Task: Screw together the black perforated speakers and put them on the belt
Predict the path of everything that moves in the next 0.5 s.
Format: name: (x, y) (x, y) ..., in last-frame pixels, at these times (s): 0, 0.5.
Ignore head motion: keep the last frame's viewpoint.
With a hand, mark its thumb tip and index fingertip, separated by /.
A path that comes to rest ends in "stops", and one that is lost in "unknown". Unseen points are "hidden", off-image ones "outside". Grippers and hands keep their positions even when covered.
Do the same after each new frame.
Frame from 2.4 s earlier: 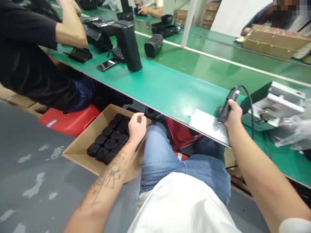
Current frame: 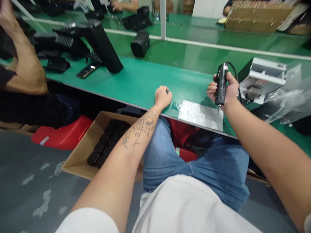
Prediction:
black corded electric screwdriver: (221, 85) (201, 86)
small black part: (167, 91) (181, 74)
left hand: (169, 93)/(169, 92) (184, 75)/(186, 73)
right hand: (229, 72)/(216, 77) (202, 74)/(196, 76)

